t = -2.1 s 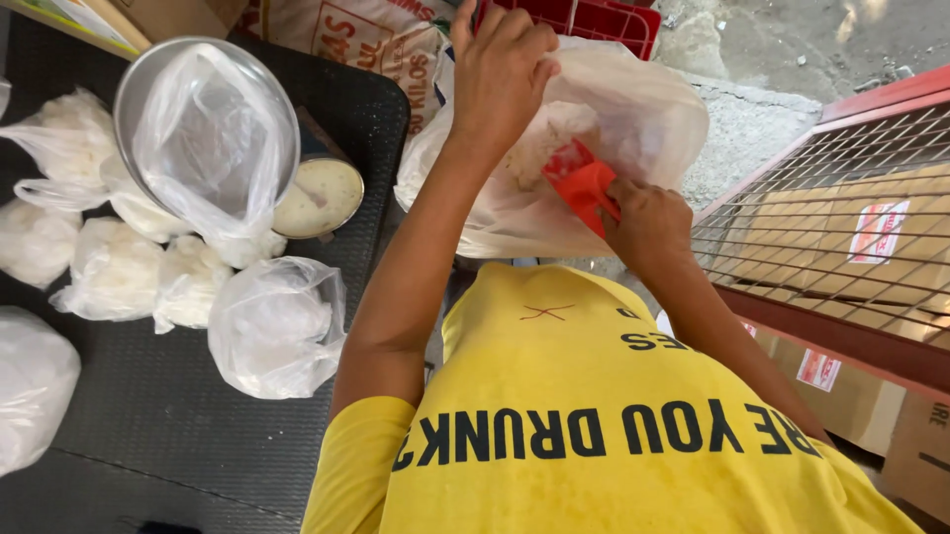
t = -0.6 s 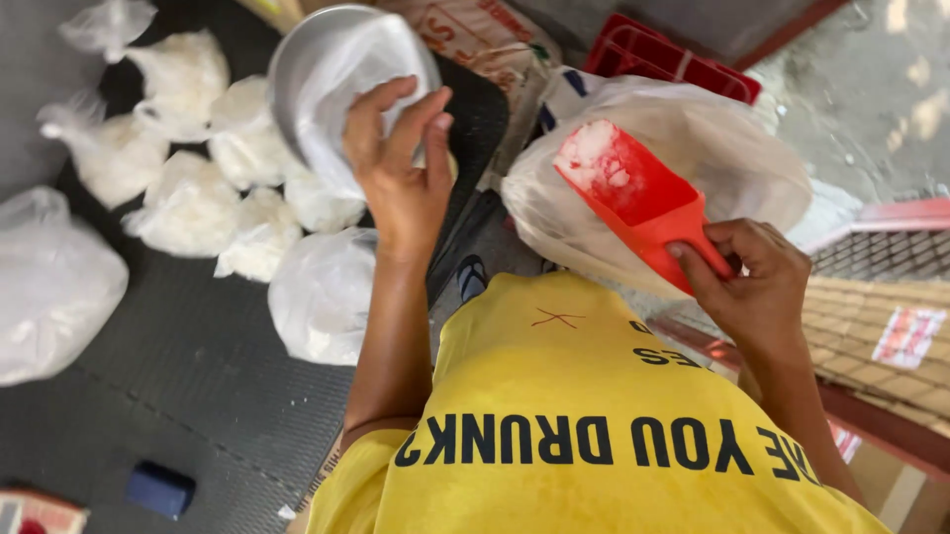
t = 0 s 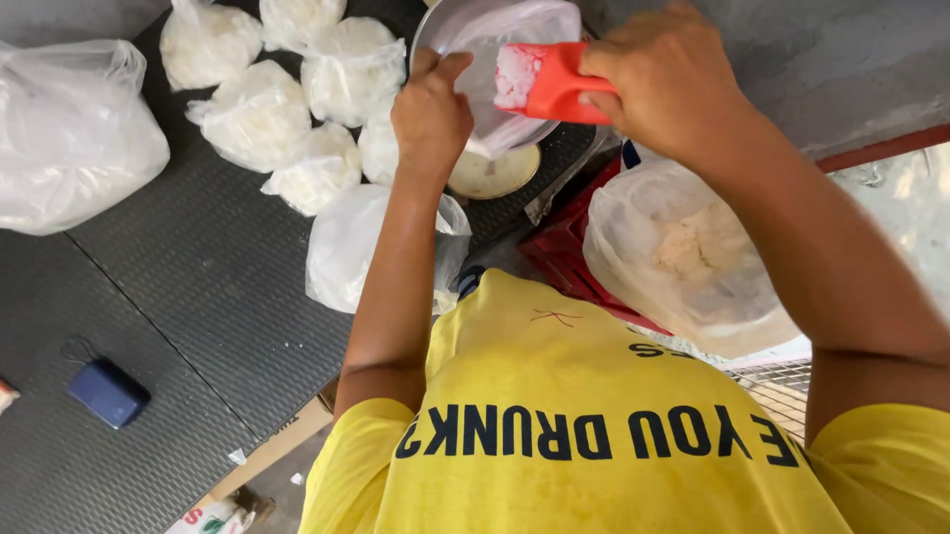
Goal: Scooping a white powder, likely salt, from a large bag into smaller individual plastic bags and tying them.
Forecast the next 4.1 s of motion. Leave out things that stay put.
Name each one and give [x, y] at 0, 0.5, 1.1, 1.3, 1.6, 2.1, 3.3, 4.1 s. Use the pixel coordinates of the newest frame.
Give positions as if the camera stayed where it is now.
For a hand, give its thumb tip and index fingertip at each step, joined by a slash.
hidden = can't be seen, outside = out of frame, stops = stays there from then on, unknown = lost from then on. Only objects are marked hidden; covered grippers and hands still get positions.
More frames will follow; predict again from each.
red plastic scoop: [561, 83] [549, 68] [542, 64] [541, 65] [551, 62] [586, 64] [701, 263] [684, 233]
large plastic bag of white powder: [690, 260] [690, 260] [690, 260] [690, 260] [690, 260] [690, 260] [671, 237] [680, 245]
left hand: [458, 99]/[467, 59] [459, 84]/[473, 56] [467, 89]/[472, 47] [472, 93]/[475, 46] [476, 95]/[480, 46] [494, 93]/[490, 41] [676, 193]/[662, 186] [738, 204]/[716, 199]
right hand: [591, 100]/[604, 78] [599, 74]/[591, 70] [584, 80]/[589, 79] [581, 76]/[592, 82] [590, 73]/[602, 80] [636, 94]/[636, 88] [705, 286]/[722, 268] [683, 253]/[697, 253]

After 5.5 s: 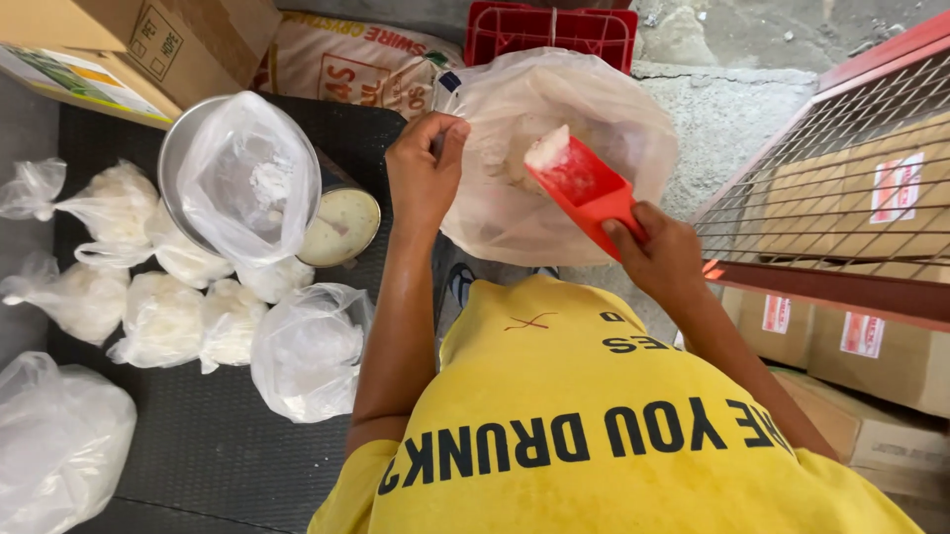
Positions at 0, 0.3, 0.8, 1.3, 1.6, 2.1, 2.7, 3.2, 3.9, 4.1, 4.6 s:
red plastic scoop: [583, 184] [554, 164] [280, 139] [255, 165] [249, 172] [242, 150] [270, 146] [519, 147] [571, 201] [541, 185] [535, 188]
large plastic bag of white powder: [555, 156] [556, 158] [556, 158] [556, 158] [556, 158] [556, 158] [556, 158] [556, 158] [547, 176] [551, 173] [558, 179]
small open clear plastic bag: [249, 178] [249, 178] [249, 178] [253, 196] [260, 201] [245, 189] [257, 192] stops
left hand: [463, 125]/[458, 126] [434, 157]/[428, 148] [224, 234]/[208, 216] [252, 228]/[231, 202] [254, 224]/[231, 197] [251, 219]/[226, 190] [260, 200]/[216, 169] [422, 122]/[423, 78] [510, 127]/[507, 112] [518, 113]/[515, 106] [572, 89]/[562, 92]
right hand: [606, 222]/[632, 231] [599, 206]/[622, 213] [324, 140]/[357, 118] [287, 178]/[294, 141] [287, 192]/[295, 151] [275, 190]/[290, 152] [289, 171]/[329, 138] [555, 176]/[582, 179] [584, 195]/[574, 203] [548, 176]/[544, 180] [543, 180]/[538, 182]

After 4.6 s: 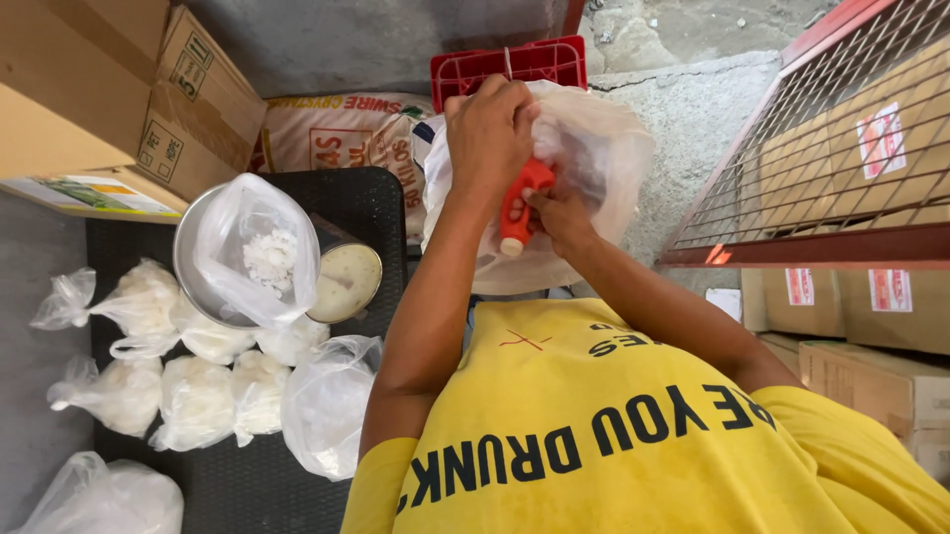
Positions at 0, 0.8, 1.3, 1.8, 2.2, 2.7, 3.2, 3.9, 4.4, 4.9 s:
red plastic scoop: [522, 200] [545, 184] [576, 231] [474, 232] [301, 232] [260, 243] [267, 227] [242, 237] [305, 198] [593, 192]
small open clear plastic bag: [258, 252] [258, 252] [258, 252] [258, 252] [258, 252] [271, 267] [270, 262] [267, 264] [258, 260] [258, 260]
left hand: [534, 106]/[524, 110] [530, 104]/[521, 109] [504, 89]/[501, 94] [331, 218]/[322, 219] [282, 278]/[254, 270] [268, 301]/[236, 274] [268, 302]/[233, 273] [271, 297]/[237, 269] [270, 278]/[222, 263] [470, 189]/[436, 155]
right hand: [528, 192]/[524, 194] [549, 193]/[550, 196] [613, 253]/[622, 251] [532, 243]/[537, 238] [335, 225]/[346, 199] [298, 235]/[300, 220] [306, 224]/[295, 203] [290, 233]/[282, 211] [351, 199]/[363, 168] [634, 198]/[644, 196]

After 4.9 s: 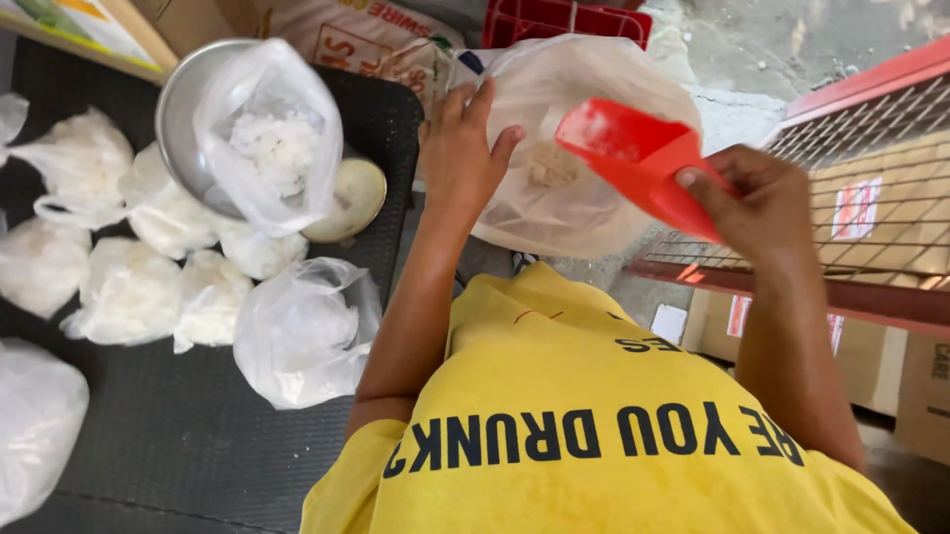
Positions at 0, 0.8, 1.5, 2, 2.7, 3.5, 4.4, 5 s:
red plastic scoop: [641, 160] [575, 161] [562, 143] [545, 143] [566, 160] [551, 141] [258, 165] [247, 150]
small open clear plastic bag: [272, 139] [272, 139] [272, 139] [272, 139] [272, 139] [272, 139] [255, 174] [253, 175]
left hand: [517, 127]/[492, 79] [549, 116]/[535, 116] [562, 97]/[552, 99] [577, 104]/[572, 99] [587, 97]/[582, 91] [420, 107]/[408, 91] [244, 229]/[212, 194] [241, 227]/[207, 187]
right hand: [683, 175]/[691, 176] [589, 169]/[604, 164] [574, 149]/[588, 137] [558, 143]/[572, 116] [577, 172]/[590, 166] [602, 169]/[619, 174] [291, 159]/[303, 140] [282, 150]/[286, 131]

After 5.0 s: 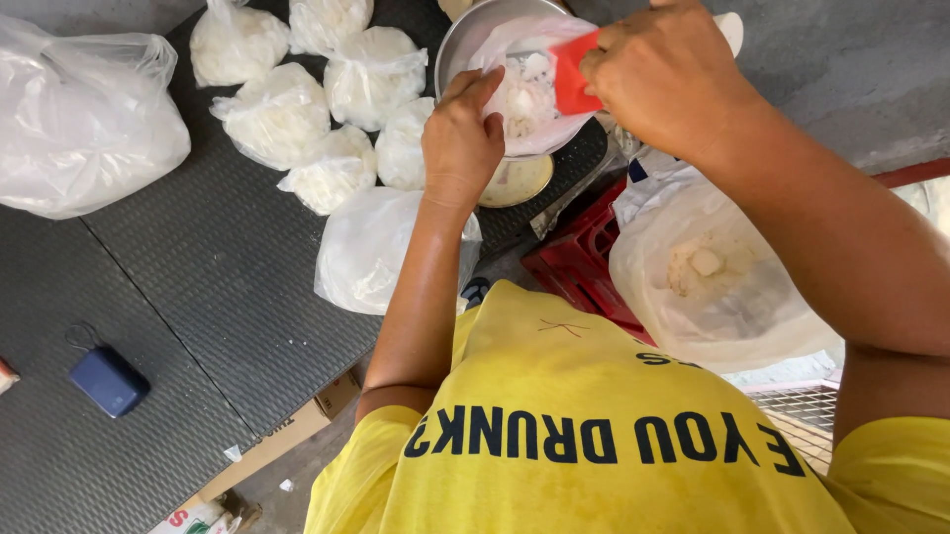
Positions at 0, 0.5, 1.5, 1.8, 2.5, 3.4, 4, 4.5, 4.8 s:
red plastic scoop: [576, 71] [579, 50] [858, 225] [809, 331] [749, 261] [707, 232] [770, 329] [752, 192] [625, 92]
left hand: [487, 118]/[499, 70] [499, 114]/[507, 63] [726, 168]/[754, 144] [741, 243]/[776, 217] [736, 234]/[793, 221] [736, 236]/[788, 226] [755, 222]/[802, 196] [624, 136]/[656, 99] [512, 132]/[514, 76]
right hand: [600, 91]/[619, 80] [603, 85]/[629, 74] [891, 278]/[913, 274] [844, 366]/[861, 361] [739, 276]/[753, 277] [722, 240]/[733, 234] [781, 369]/[790, 367] [798, 232]/[818, 226] [669, 111]/[690, 93]

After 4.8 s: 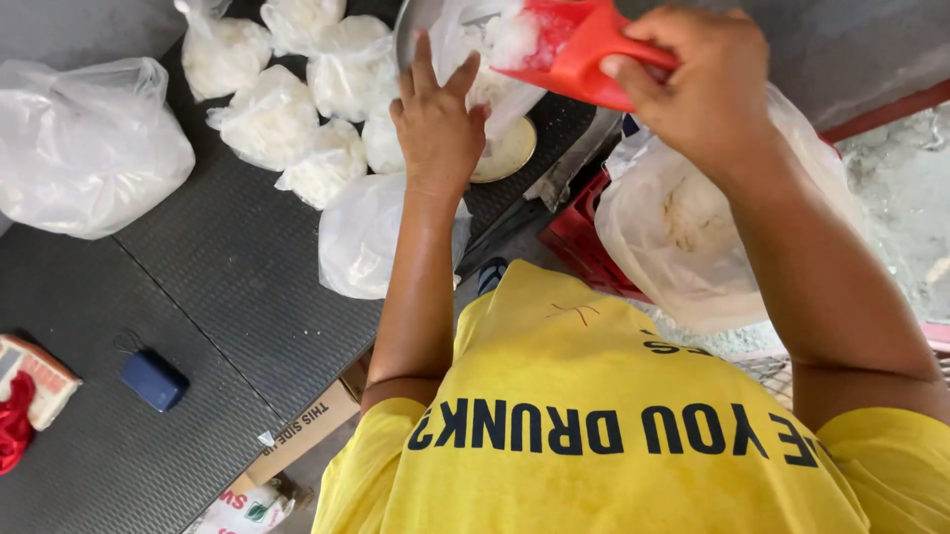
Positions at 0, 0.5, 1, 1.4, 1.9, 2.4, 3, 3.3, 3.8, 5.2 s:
red plastic scoop: [576, 52] [528, 67] [536, 48] [528, 57] [543, 43] [646, 72] [783, 264] [723, 238] [718, 222] [749, 284]
small open clear plastic bag: [487, 67] [491, 71] [486, 69] [490, 73] [491, 64] [521, 51] stops
left hand: [480, 108]/[472, 51] [453, 117]/[451, 58] [459, 114]/[457, 49] [469, 103]/[460, 46] [480, 101]/[467, 44] [544, 84]/[533, 23] [680, 195]/[672, 148] [696, 198]/[695, 193] [675, 181]/[655, 210] [684, 153]/[680, 152]
right hand: [622, 65]/[641, 44] [547, 84]/[566, 79] [573, 59]/[577, 60] [570, 62]/[576, 61] [578, 67]/[594, 61] [705, 94]/[725, 77] [814, 288]/[835, 281] [730, 249]/[746, 250] [714, 243]/[718, 239] [775, 328]/[795, 321]

